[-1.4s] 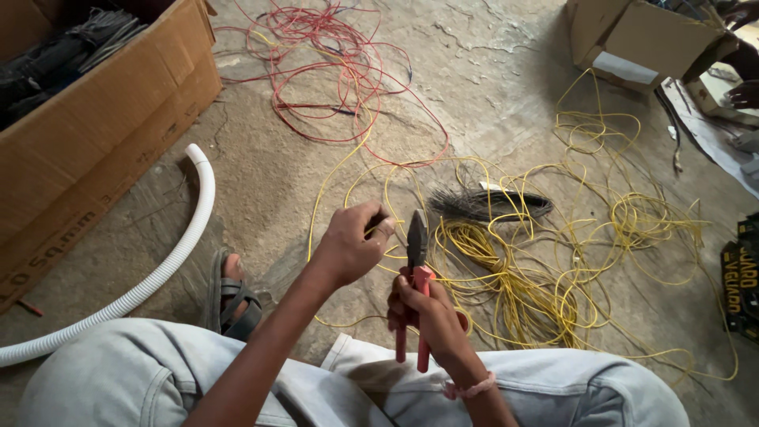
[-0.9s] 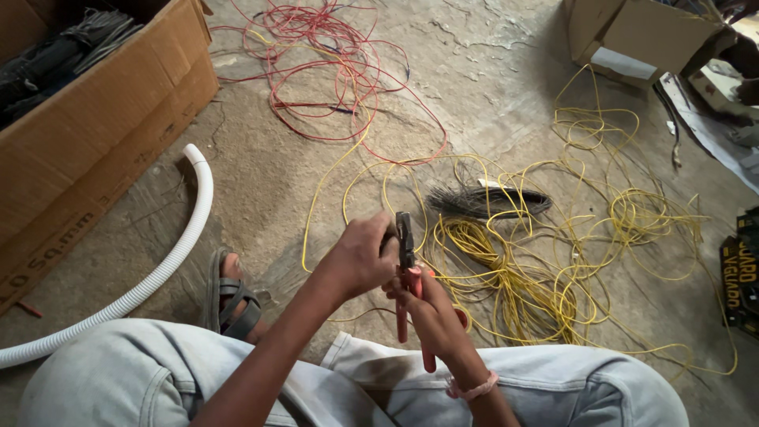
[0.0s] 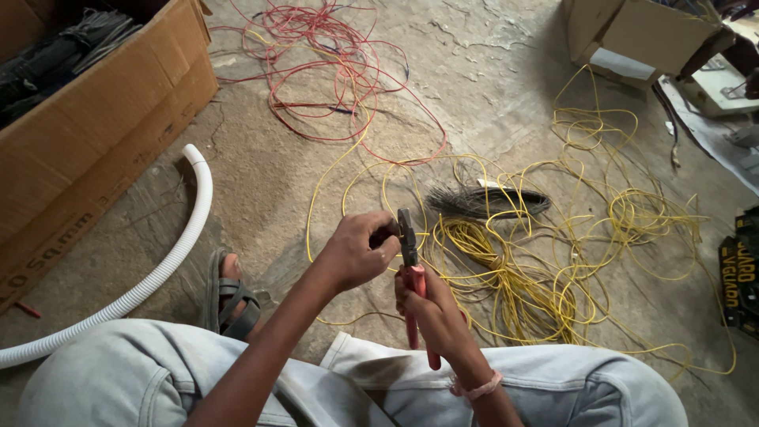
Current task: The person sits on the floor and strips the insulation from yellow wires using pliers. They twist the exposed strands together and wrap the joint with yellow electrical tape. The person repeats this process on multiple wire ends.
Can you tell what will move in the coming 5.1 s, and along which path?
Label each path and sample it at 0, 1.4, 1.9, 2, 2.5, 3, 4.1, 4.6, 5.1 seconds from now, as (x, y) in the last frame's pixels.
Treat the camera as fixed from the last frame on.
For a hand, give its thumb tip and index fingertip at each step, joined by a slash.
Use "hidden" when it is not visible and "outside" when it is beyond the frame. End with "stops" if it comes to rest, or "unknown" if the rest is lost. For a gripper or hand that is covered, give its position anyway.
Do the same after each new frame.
red-handled pliers: (414, 280) (420, 278) (396, 280) (396, 277) (454, 300) (450, 288) (432, 288) (470, 269) (457, 272)
yellow wire: (314, 199) (326, 203) (333, 177) (322, 191) (345, 193) (337, 200) (313, 195) (313, 199) (306, 201)
left hand: (394, 242)/(391, 239) (403, 240)/(389, 245) (364, 188)/(368, 192) (375, 205)/(372, 214) (446, 275)/(405, 271) (415, 258)/(403, 262) (403, 229)/(389, 221) (382, 241)/(381, 230) (379, 231)/(367, 205)
right hand: (402, 288)/(396, 281) (413, 296)/(409, 286) (386, 297)/(387, 295) (390, 295)/(389, 293) (437, 328)/(424, 283) (435, 301)/(437, 282) (432, 273)/(417, 267) (449, 263)/(448, 242) (435, 273)/(431, 246)

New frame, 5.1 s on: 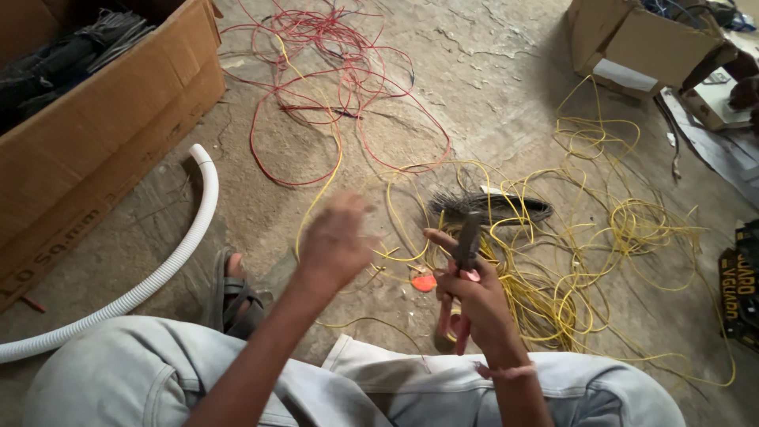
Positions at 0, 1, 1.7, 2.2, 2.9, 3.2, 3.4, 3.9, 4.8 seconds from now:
red-handled pliers: (460, 280) (420, 293) (427, 291) (434, 286) (455, 287) (449, 285) (458, 278) (478, 268) (485, 288)
long tangled yellow wire: (515, 278) (507, 278) (507, 279) (507, 281) (507, 285) (507, 292) (510, 285) (522, 286) (524, 273)
left hand: (384, 237)/(372, 210) (396, 221)/(391, 223) (413, 247)/(410, 237) (417, 249)/(411, 244) (420, 325)/(398, 329) (369, 202)/(438, 206) (428, 246)/(478, 260) (376, 191)/(415, 163) (473, 261)/(460, 261)
right hand: (438, 280)/(435, 253) (403, 306)/(397, 258) (414, 305)/(409, 270) (429, 305)/(419, 258) (436, 297)/(435, 267) (430, 304)/(431, 243) (450, 285)/(441, 252) (467, 280)/(462, 257) (477, 305)/(460, 273)

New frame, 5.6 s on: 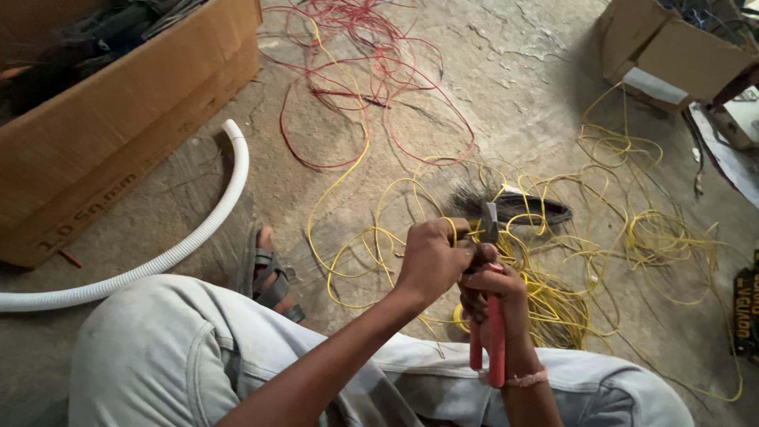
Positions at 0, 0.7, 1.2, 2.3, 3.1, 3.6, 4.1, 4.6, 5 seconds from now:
red-handled pliers: (491, 282) (516, 290) (507, 260) (477, 252) stops
yellow wire: (328, 190) (328, 190) (328, 190) (329, 187) (371, 158) (363, 179) (364, 188) stops
long tangled yellow wire: (536, 285) (501, 254) (563, 286) (551, 283) (545, 280) (538, 275) (544, 276) stops
left hand: (472, 241)/(474, 248) (463, 255)/(426, 233) (441, 250)/(450, 274) (391, 252)/(375, 236) (405, 182)/(385, 203) (420, 228)/(429, 204) (430, 284)/(409, 274) (446, 255)/(448, 250) (429, 224)/(436, 225)
right hand: (473, 276)/(478, 273) (507, 264)/(508, 274) (467, 260)/(463, 251) (490, 241)/(467, 242) (482, 241)/(464, 242) (475, 241)/(466, 233) (479, 239)/(468, 243) (477, 241)/(467, 242) (480, 242)/(458, 234)

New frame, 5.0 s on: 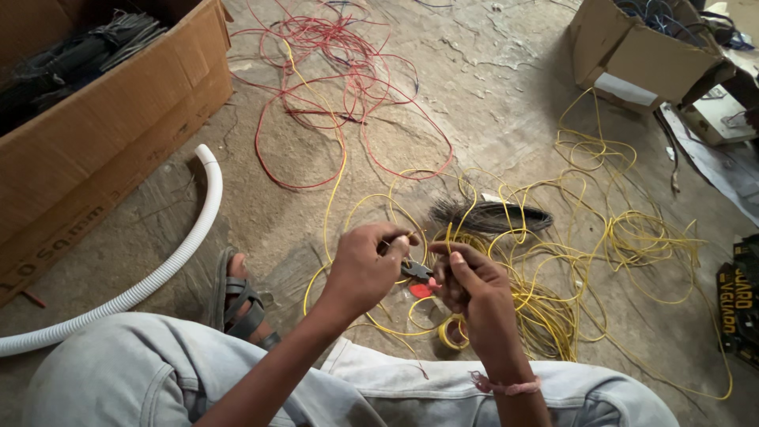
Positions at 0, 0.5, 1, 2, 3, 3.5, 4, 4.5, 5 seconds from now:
long tangled yellow wire: (523, 289) (523, 288) (526, 290) (537, 296) (545, 295) (545, 294) (525, 288) stops
left hand: (402, 240)/(410, 241) (404, 241)/(415, 241) (401, 236)/(405, 233) (412, 245)/(411, 236) (427, 257)/(428, 246) (426, 258)/(426, 242) (411, 239)/(413, 239) (412, 246)/(418, 239) (413, 252)/(423, 246)
right hand: (455, 256)/(433, 249) (461, 277)/(425, 243) (464, 263)/(431, 242) (465, 250)/(460, 236) (485, 247)/(470, 249) (491, 244)/(475, 245) (452, 252)/(452, 233) (436, 264)/(430, 252) (434, 265)/(433, 256)

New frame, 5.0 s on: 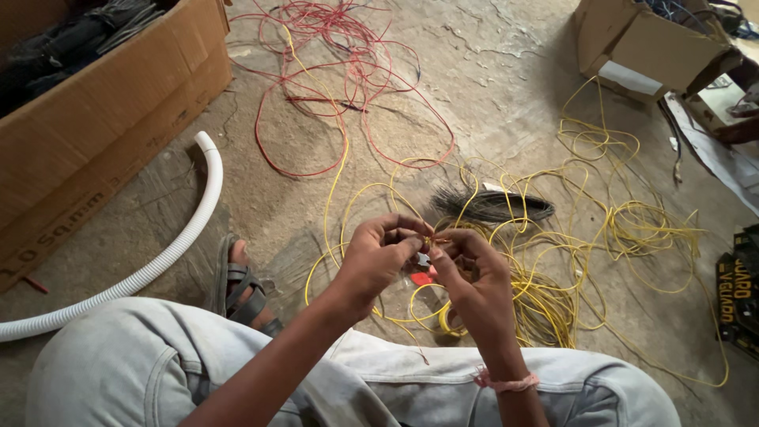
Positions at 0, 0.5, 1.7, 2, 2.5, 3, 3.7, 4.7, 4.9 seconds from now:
long tangled yellow wire: (525, 280) (531, 282) (529, 282) (531, 282) (532, 282) (541, 286) (524, 279) (517, 280) (515, 277)
left hand: (417, 239)/(427, 233) (426, 251)/(431, 244) (427, 259)/(424, 252) (431, 264)/(426, 252) (435, 254)/(428, 253) (429, 249)/(421, 247) (412, 249)/(415, 245) (412, 249)/(414, 244) (404, 261)/(418, 258)
right hand: (438, 252)/(437, 243) (446, 246)/(439, 248) (446, 246)/(436, 260) (450, 242)/(440, 262) (452, 241)/(445, 261) (454, 248)/(458, 253) (433, 255)/(435, 250) (432, 257)/(430, 251) (430, 260)/(421, 265)

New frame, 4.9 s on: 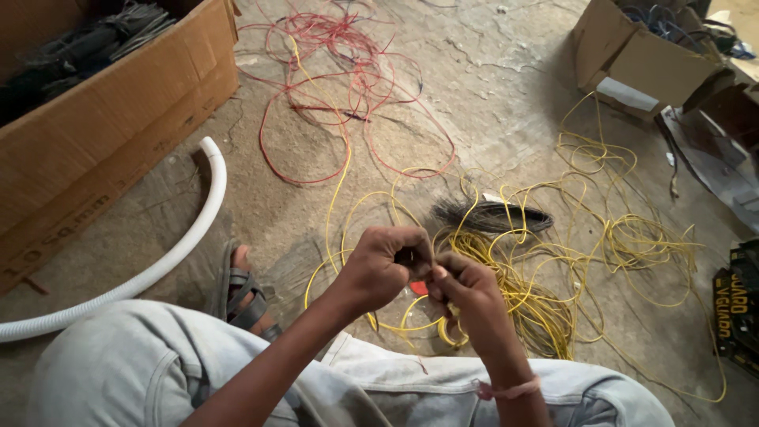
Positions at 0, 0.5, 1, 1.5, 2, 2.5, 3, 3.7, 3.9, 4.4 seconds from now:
long tangled yellow wire: (517, 287) (523, 290) (520, 288) (515, 288) (518, 289) (518, 289) (518, 288) (535, 298) (536, 300) (527, 299)
left hand: (407, 270)/(421, 267) (421, 259)/(419, 258) (414, 264)/(423, 262) (401, 262)/(411, 254) (422, 262)/(417, 256) (425, 267)/(424, 264) (424, 269)/(425, 265) (427, 264)/(423, 261) (425, 264)/(425, 263) (434, 255)/(428, 254)
right hand: (433, 270)/(424, 275) (425, 275)/(432, 264) (441, 268)/(437, 276) (426, 280)/(422, 268) (431, 267)/(426, 264) (446, 256)/(433, 272) (449, 255)/(432, 282) (444, 278)/(440, 260) (444, 275)/(443, 266) (462, 251)/(451, 251)

